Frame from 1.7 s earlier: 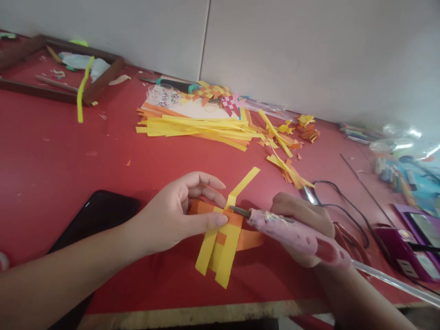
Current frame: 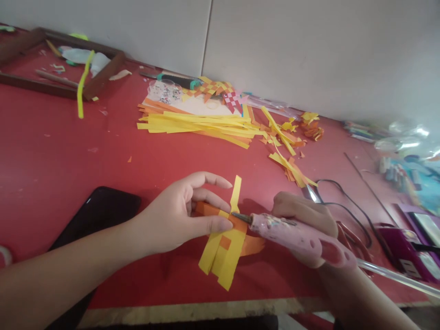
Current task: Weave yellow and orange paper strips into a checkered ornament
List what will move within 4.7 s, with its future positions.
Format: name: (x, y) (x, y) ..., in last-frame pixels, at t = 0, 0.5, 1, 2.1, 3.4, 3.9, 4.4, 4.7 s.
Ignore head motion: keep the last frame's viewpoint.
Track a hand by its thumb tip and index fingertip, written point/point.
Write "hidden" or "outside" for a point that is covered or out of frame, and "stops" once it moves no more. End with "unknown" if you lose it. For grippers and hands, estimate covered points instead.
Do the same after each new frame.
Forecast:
yellow and orange woven paper piece: (228, 233) (230, 232) (228, 224) (224, 220) (224, 218) (233, 214) stops
pink hot glue gun: (298, 237) (299, 236) (286, 199) (275, 189) stops
left hand: (240, 224)/(227, 190) (240, 223)/(229, 189) (236, 216)/(224, 181) (233, 219)/(221, 192) (233, 204)/(220, 202) (229, 200)/(223, 195) (228, 198)/(221, 201) (231, 203)/(226, 199)
right hand: (279, 225)/(273, 225) (281, 219)/(276, 226) (277, 208)/(271, 190) (238, 207)/(234, 205) (241, 207)/(244, 191) (248, 198)/(251, 189) (247, 199)/(251, 190) (244, 207)/(244, 196)

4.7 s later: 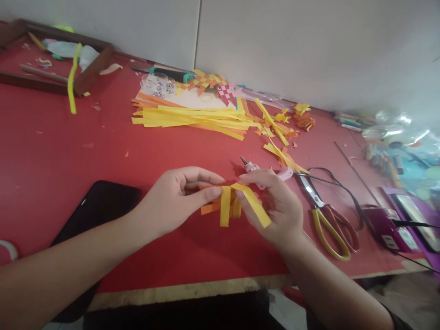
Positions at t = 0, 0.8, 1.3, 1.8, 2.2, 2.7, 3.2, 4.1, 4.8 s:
yellow and orange woven paper piece: (230, 199) (231, 199) (230, 199) (229, 199) (229, 199) (229, 208) (227, 206) (227, 211) (225, 193)
left hand: (227, 188)/(223, 186) (228, 187)/(230, 182) (227, 185)/(229, 180) (225, 184)/(228, 177) (228, 186)/(227, 182) (230, 197)/(231, 196) (227, 197)/(231, 197) (230, 203)/(226, 205) (218, 204)/(226, 210)
right hand: (240, 193)/(239, 182) (245, 196)/(233, 194) (240, 200)/(232, 195) (241, 203)/(228, 194) (273, 206)/(249, 196) (234, 195)/(236, 199) (232, 193)/(235, 201) (232, 201)/(233, 206) (253, 203)/(237, 213)

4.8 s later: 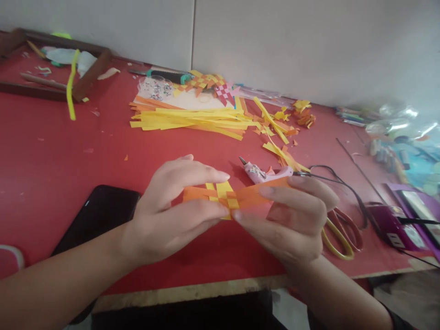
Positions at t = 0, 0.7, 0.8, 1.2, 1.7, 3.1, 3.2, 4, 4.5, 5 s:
yellow and orange woven paper piece: (223, 196) (218, 195) (217, 195) (216, 191) (217, 195) (225, 207) (224, 208) (219, 196) (222, 196) (224, 196)
left hand: (216, 207)/(224, 213) (222, 189)/(208, 165) (220, 188)/(208, 166) (212, 176)/(213, 171) (216, 183)/(220, 179) (224, 206)/(223, 201) (224, 208)/(222, 201) (223, 188)/(208, 186) (227, 194)/(220, 192) (226, 194)/(222, 194)
right hand: (251, 205)/(235, 215) (235, 186)/(237, 182) (236, 186)/(238, 182) (240, 186)/(234, 185) (233, 194)/(225, 192) (231, 195)/(236, 201) (231, 196)/(237, 202) (242, 186)/(246, 178) (242, 184)/(262, 162) (242, 187)/(254, 162)

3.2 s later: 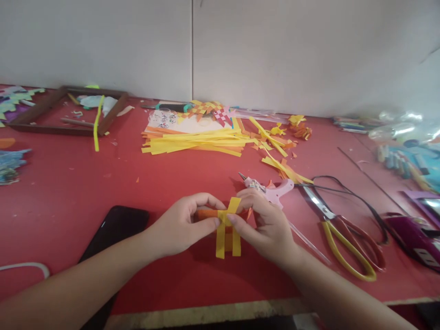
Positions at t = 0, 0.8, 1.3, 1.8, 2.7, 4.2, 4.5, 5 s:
yellow and orange woven paper piece: (225, 224) (220, 212) (223, 212) (225, 212) (223, 212) (229, 211) stops
left hand: (225, 223)/(223, 217) (223, 204)/(209, 202) (227, 210)/(222, 208) (226, 210)/(224, 210) (220, 214)/(221, 210) (222, 201)/(218, 198) (220, 201)/(218, 198) (215, 216)/(212, 222)
right hand: (231, 212)/(237, 217) (241, 202)/(244, 194) (241, 199)/(256, 179) (241, 202)/(248, 179) (237, 214)/(234, 199) (241, 202)/(251, 176) (241, 200)/(249, 180) (246, 216)/(245, 222)

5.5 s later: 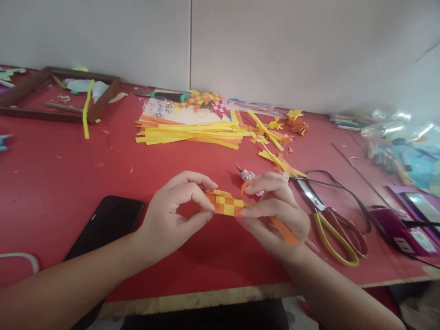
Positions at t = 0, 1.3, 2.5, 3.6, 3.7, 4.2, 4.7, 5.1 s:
yellow and orange woven paper piece: (227, 204) (222, 211) (225, 214) (219, 211) (220, 211) (224, 207) (220, 204) (220, 204)
left hand: (209, 205)/(212, 210) (230, 217)/(216, 189) (216, 206)/(222, 212) (216, 215)/(224, 194) (218, 216)/(224, 195) (218, 206)/(213, 180) (218, 206)/(218, 186) (219, 205)/(220, 195)
right hand: (243, 205)/(242, 215) (231, 198)/(233, 192) (233, 199)/(231, 197) (223, 213)/(214, 204) (227, 213)/(216, 208) (235, 200)/(235, 207) (217, 212)/(227, 203) (230, 201)/(228, 208)

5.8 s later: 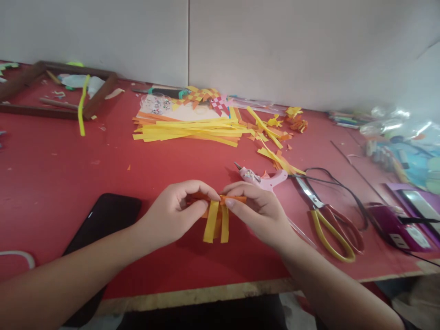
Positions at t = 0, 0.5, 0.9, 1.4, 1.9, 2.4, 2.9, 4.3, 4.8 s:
left hand: (209, 200)/(217, 201) (216, 197)/(211, 183) (221, 209)/(219, 187) (219, 195)/(218, 189) (223, 205)/(219, 204) (222, 202)/(218, 206) (215, 191)/(210, 193) (219, 201)/(217, 198) (217, 193)/(211, 190)
right hand: (226, 198)/(224, 206) (224, 207)/(221, 206) (227, 202)/(222, 205) (226, 196)/(228, 202) (225, 202)/(225, 208) (231, 199)/(235, 209) (228, 193)/(241, 202) (227, 194)/(233, 189) (234, 196)/(255, 168)

